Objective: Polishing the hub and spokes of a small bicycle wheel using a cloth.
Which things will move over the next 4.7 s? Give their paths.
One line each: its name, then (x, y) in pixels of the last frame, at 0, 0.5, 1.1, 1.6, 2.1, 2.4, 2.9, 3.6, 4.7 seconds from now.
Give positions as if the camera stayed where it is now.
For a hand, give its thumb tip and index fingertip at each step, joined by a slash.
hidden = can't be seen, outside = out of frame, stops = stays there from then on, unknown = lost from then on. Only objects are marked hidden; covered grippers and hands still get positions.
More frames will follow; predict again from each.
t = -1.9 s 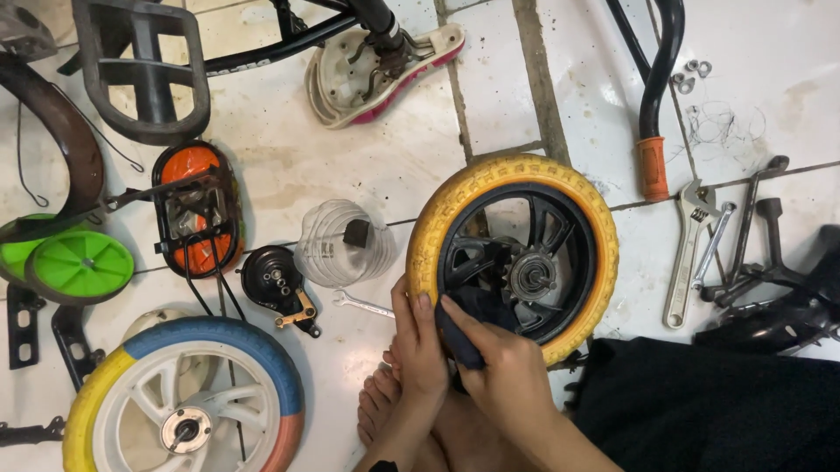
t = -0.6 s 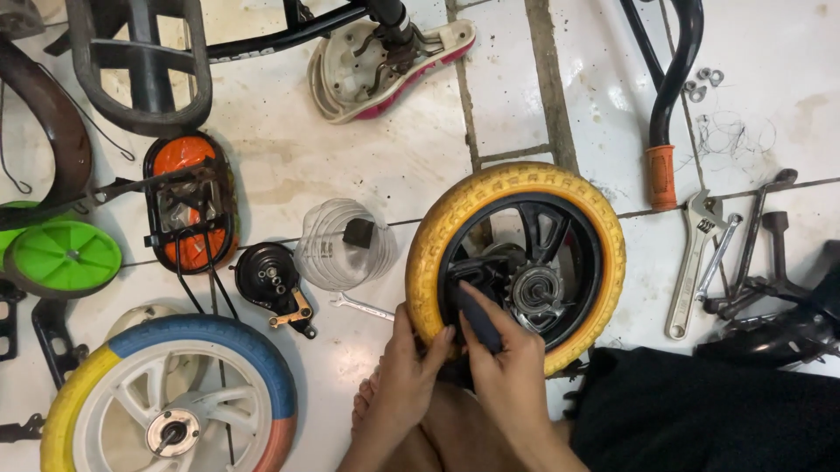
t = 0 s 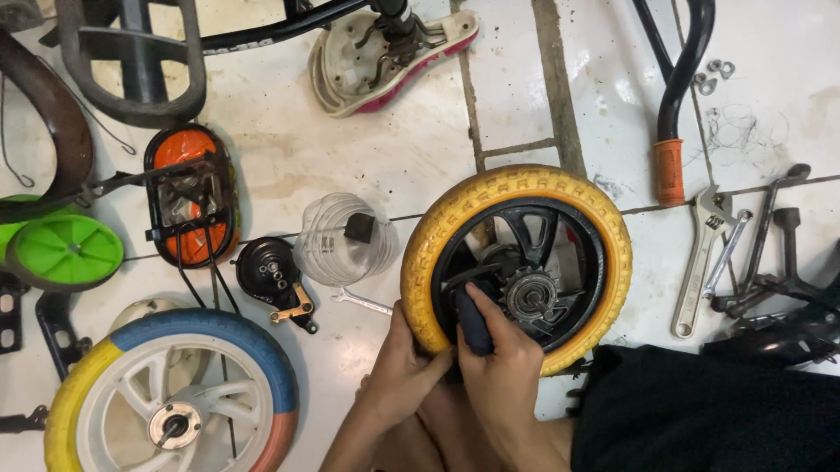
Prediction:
dark polishing cloth: (472, 320) (456, 320) (445, 315) (446, 318) (459, 317) (451, 325) (452, 313) (456, 332) (456, 330)
left hand: (451, 353)/(435, 302) (440, 357)/(428, 298) (416, 308)/(412, 276) (413, 306)/(414, 278) (416, 306)/(418, 282) (417, 307)/(418, 281) (420, 313)/(424, 286) stops
right hand: (466, 334)/(474, 290) (458, 351)/(447, 297) (449, 336)/(441, 289) (451, 356)/(440, 289) (464, 353)/(459, 290) (459, 366)/(444, 302) (452, 342)/(446, 288) (465, 372)/(447, 306) (466, 366)/(449, 302)

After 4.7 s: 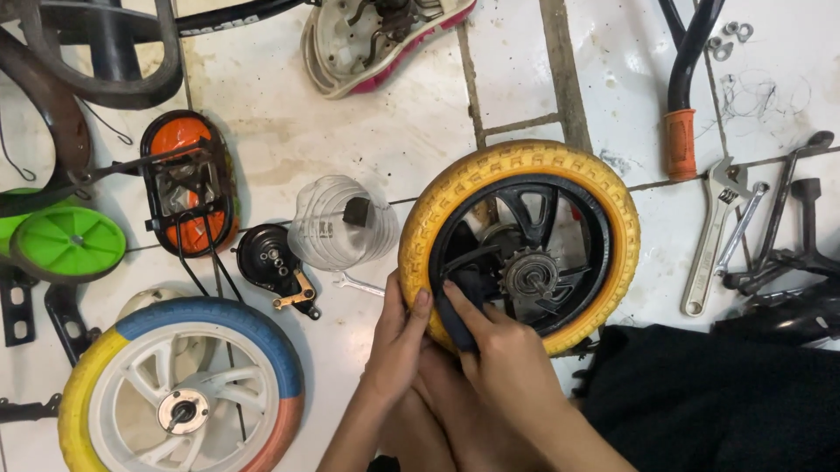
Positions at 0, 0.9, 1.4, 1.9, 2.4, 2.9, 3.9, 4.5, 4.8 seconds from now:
dark polishing cloth: (458, 312) (472, 334) (469, 317) (453, 301) (449, 301) (454, 320) (458, 341) (468, 306) (456, 310)
right hand: (470, 348)/(450, 284) (485, 365)/(468, 304) (482, 354)/(465, 291) (456, 324)/(450, 292) (455, 328)/(460, 283) (456, 339)/(457, 293) (445, 355)/(436, 307) (477, 340)/(474, 268) (459, 340)/(449, 274)

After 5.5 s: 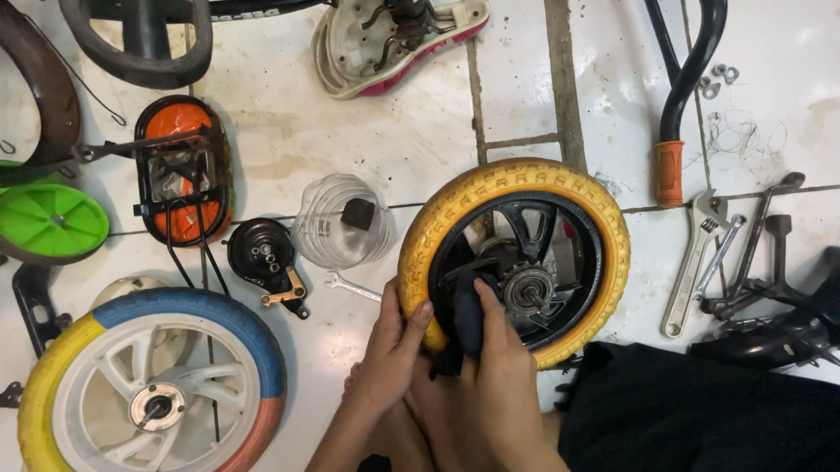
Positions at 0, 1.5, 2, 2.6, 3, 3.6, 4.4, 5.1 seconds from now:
small bicycle wheel with yellow tire and black spokes: (514, 266) (513, 269) (516, 270) (518, 269) (515, 267) (514, 271) (511, 275) (519, 286)
dark polishing cloth: (466, 317) (472, 364) (461, 330) (456, 327) (456, 350) (597, 339) (558, 331) (586, 342)
right hand: (473, 354)/(482, 284) (492, 401)/(467, 332) (474, 368)/(464, 300) (463, 356)/(464, 298) (469, 393)/(457, 314) (597, 354)/(588, 307) (556, 355)/(555, 291) (580, 362)/(573, 309)

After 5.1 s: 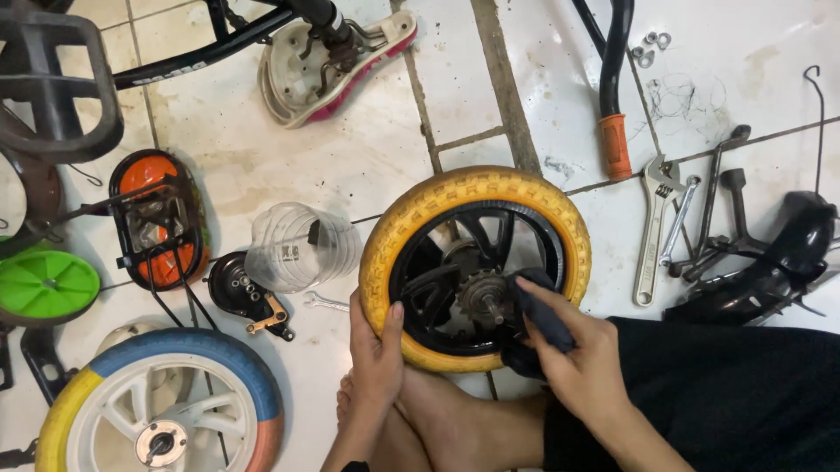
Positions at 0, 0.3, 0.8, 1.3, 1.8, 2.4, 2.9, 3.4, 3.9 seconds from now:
small bicycle wheel with yellow tire and black spokes: (475, 270) (477, 272) (474, 267) (469, 266) (464, 263) (457, 262) (451, 260) (448, 261) (444, 258)
dark polishing cloth: (539, 315) (533, 265) (543, 247) (525, 231) (519, 252) (475, 224) (472, 226) (471, 226) (472, 219)
left hand: (396, 310)/(380, 279) (398, 317)/(377, 283) (397, 310)/(380, 280) (397, 305)/(380, 276) (396, 300)/(377, 272) (390, 295)/(374, 274) (388, 294)/(373, 273) (388, 295)/(372, 275) (386, 294)/(365, 272)
right hand: (536, 335)/(523, 285) (547, 300)/(517, 234) (567, 271)/(526, 210) (558, 259)/(518, 208) (538, 263)/(497, 242) (489, 227)/(458, 193) (488, 229)/(457, 207) (492, 229)/(462, 207) (492, 234)/(466, 197)

